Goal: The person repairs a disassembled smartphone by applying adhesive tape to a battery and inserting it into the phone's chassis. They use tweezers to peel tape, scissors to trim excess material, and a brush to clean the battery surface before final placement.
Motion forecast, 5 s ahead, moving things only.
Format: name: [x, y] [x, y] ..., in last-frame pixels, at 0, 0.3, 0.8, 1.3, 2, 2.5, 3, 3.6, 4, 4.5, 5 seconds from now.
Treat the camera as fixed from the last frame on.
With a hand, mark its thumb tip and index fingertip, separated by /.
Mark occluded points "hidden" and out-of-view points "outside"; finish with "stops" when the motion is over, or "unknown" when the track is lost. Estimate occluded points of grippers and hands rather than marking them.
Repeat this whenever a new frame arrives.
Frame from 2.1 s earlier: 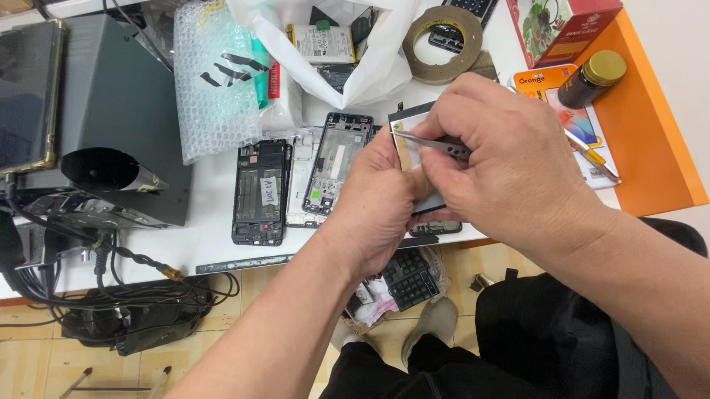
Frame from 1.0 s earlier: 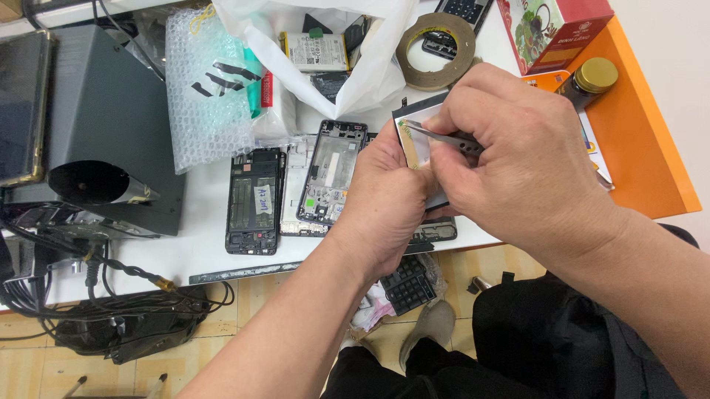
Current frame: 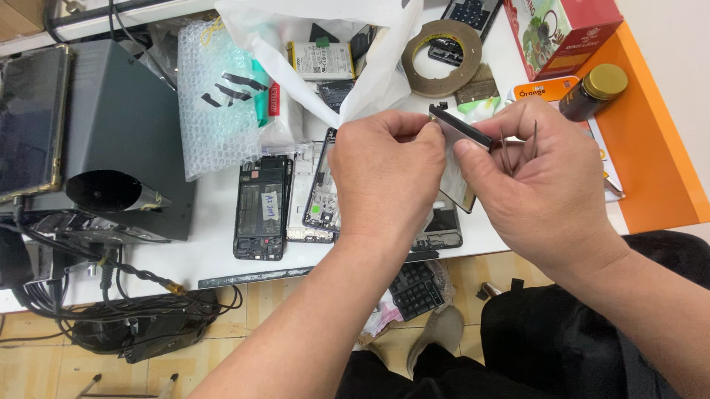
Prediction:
silver phone battery: [458, 155] [448, 158] [446, 167] [452, 162] [447, 175] [449, 179] [452, 180] [451, 175] [463, 171] [455, 185] [434, 208]
metal tweezers: [517, 157] [502, 166] [511, 171] [520, 171] [508, 178] [516, 172] [523, 190] [519, 197] [526, 193] [516, 201] [500, 201]
tan tape backing strip: hidden hidden hidden hidden hidden hidden hidden [413, 182] [359, 189] [366, 204] hidden
left hand: [432, 125]/[429, 125] [422, 127]/[421, 136] [426, 129]/[411, 146] [427, 131]/[419, 127] [428, 146]/[418, 155] [419, 146]/[403, 157] [421, 140]/[411, 159] [397, 153]/[400, 170] [340, 162]/[345, 177] [342, 182]/[349, 186] [443, 199]/[432, 193]
right hand: [466, 149]/[476, 139] [452, 163]/[463, 152] [456, 181]/[460, 155] [465, 158]/[468, 145] [454, 179]/[458, 166] [458, 174]/[463, 163] [484, 148]/[481, 151] [487, 148]/[487, 153] [499, 148]/[500, 153] [485, 161]/[484, 162] [456, 168]/[453, 176]

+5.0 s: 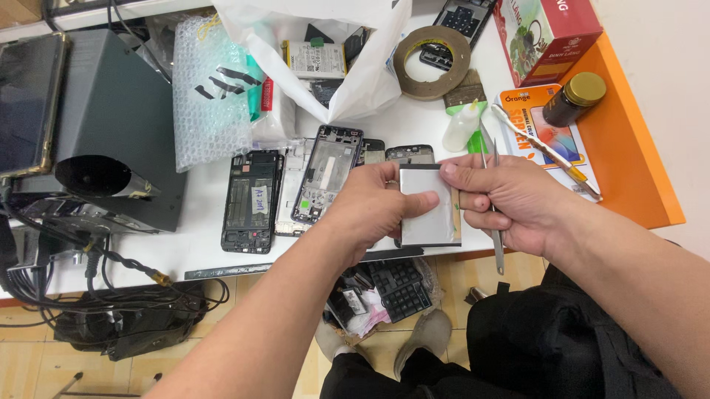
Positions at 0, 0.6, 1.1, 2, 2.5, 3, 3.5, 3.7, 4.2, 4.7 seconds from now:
silver phone battery: [428, 205] [419, 177] [426, 150] [453, 152] [452, 149] [458, 146] [452, 155] [452, 156] [461, 144] [453, 151]
metal tweezers: [493, 199] [500, 201] [509, 197] [504, 205] [496, 204] [505, 200] [508, 199] [507, 198] stops
left hand: [437, 195]/[427, 190] [444, 173]/[435, 163] [421, 171]/[415, 158] [406, 173]/[398, 131] [403, 174]/[406, 124] [404, 168]/[402, 163] [408, 177]/[397, 176] [416, 182]/[394, 167] [413, 180]/[402, 168] [411, 175]/[399, 181]
right hand: [451, 166]/[448, 174] [458, 156]/[462, 155] [471, 144]/[470, 139] [467, 152]/[456, 165] [462, 149]/[448, 159] [468, 147]/[463, 154] [462, 157]/[459, 158] [463, 156]/[460, 160] [472, 143]/[472, 159] [462, 153]/[458, 158]

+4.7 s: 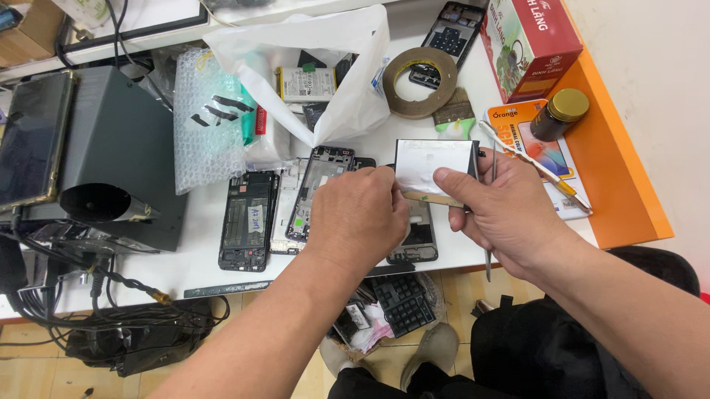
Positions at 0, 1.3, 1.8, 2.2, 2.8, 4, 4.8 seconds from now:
silver phone battery: [435, 172] [441, 161] [435, 163] [437, 155] [422, 171] [415, 199] [409, 195]
metal tweezers: [489, 211] [495, 213] [489, 215] [488, 209] [490, 208] [503, 201] [514, 191]
left hand: [397, 194]/[386, 201] [391, 194]/[390, 163] [390, 194]/[398, 190] [408, 192]/[385, 148] [408, 190]/[401, 211] [452, 220]/[438, 190] [441, 200]/[424, 170]
right hand: [442, 174]/[441, 178] [455, 160]/[449, 176] [447, 161]/[443, 175] [450, 155]/[442, 169] [439, 168]/[453, 181] [458, 128]/[457, 179] [452, 131]/[444, 168]

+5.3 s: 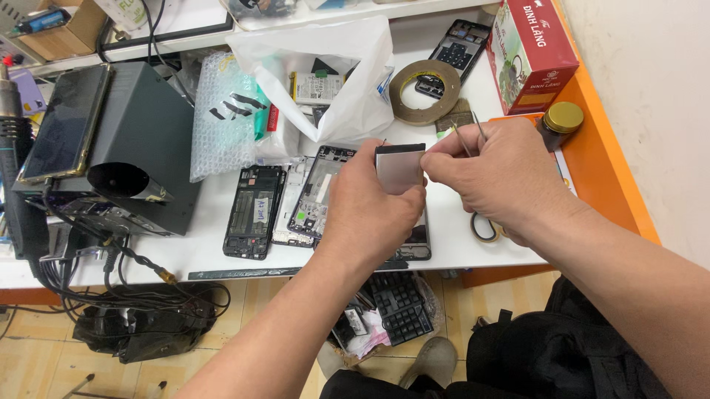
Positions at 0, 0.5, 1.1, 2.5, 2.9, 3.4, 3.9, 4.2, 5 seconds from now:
silver phone battery: [401, 174] [409, 175] [402, 191] [412, 210] [418, 206] [424, 200] [418, 194] [426, 201] [425, 194]
metal tweezers: [475, 144] [466, 138] [479, 148] [457, 194] [460, 182] [456, 178] [479, 166] [472, 172] [485, 167]
left hand: [420, 186]/[401, 160] [420, 187]/[412, 165] [433, 187]/[427, 176] [435, 219]/[417, 204] [434, 218]/[425, 199] [440, 211]/[442, 199] [439, 205]/[440, 180] [440, 217]/[433, 195] [447, 204]/[443, 183]
right hand: [428, 165]/[430, 172] [426, 162]/[435, 171] [437, 166]/[434, 161] [439, 198]/[418, 172] [435, 194]/[419, 161] [443, 188]/[445, 164] [448, 173]/[454, 123] [450, 178]/[449, 134] [462, 175]/[455, 147]

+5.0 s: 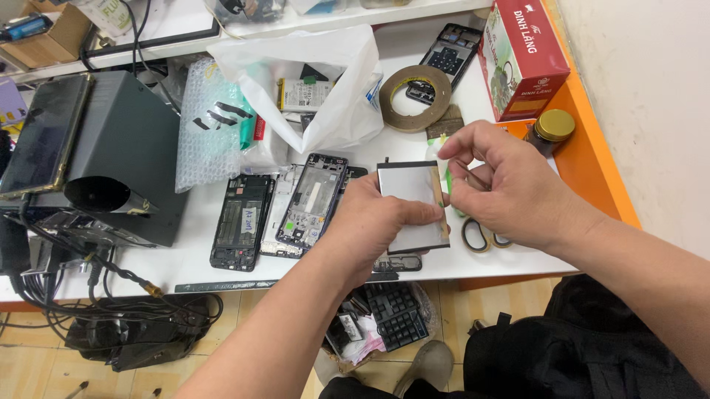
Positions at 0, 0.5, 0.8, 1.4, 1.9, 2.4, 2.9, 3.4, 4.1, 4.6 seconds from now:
silver phone battery: [414, 206] [413, 206] [408, 189] [412, 193] [410, 194] [407, 215] [408, 202] [428, 186] [428, 215] [430, 229]
metal tweezers: [475, 178] [475, 155] [489, 201] [482, 202] [478, 208] [474, 220] [478, 260] [463, 210] [453, 212] [453, 217]
left hand: [436, 217]/[433, 195] [437, 211]/[434, 200] [423, 203]/[422, 194] [423, 205]/[429, 205] [413, 206]/[422, 198] [428, 216]/[428, 207] [386, 164]/[374, 173] [421, 177]/[418, 173] [419, 183]/[410, 186] [423, 183]/[405, 184]
right hand: [451, 186]/[445, 158] [444, 177]/[450, 185] [429, 174]/[437, 182] [431, 176]/[438, 183] [430, 174]/[435, 183] [429, 182]/[435, 197] [433, 187]/[436, 202] [430, 200]/[436, 208] [435, 216]/[445, 208] [436, 223]/[444, 216]

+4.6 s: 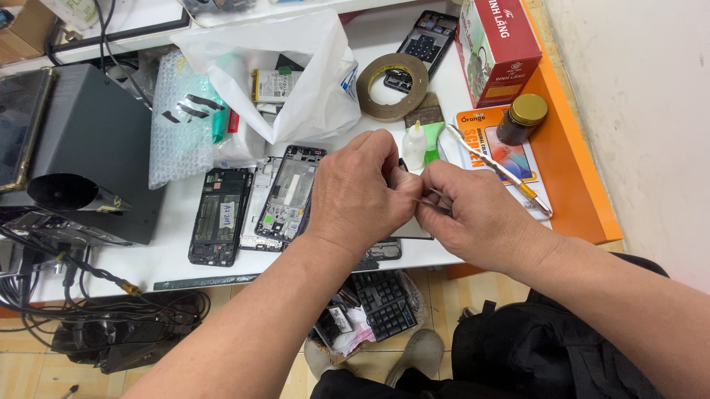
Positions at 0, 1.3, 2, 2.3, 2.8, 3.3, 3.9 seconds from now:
silver phone battery: [413, 216] [413, 219] [408, 223] [407, 221] [410, 224] [405, 214] [407, 195]
metal tweezers: [436, 204] [441, 205] [449, 197] [449, 196] [451, 177] stops
left hand: [404, 170]/[386, 171] [401, 179]/[389, 175] [385, 191]/[378, 174] [386, 192]/[392, 174] [374, 185]/[381, 182] [357, 189]/[381, 183] [382, 186]/[368, 145]
right hand: [419, 210]/[427, 204] [416, 209]/[421, 209] [410, 205]/[409, 209] [413, 205]/[412, 208] [410, 197]/[411, 207] [413, 193]/[413, 198] [421, 187]/[424, 186]

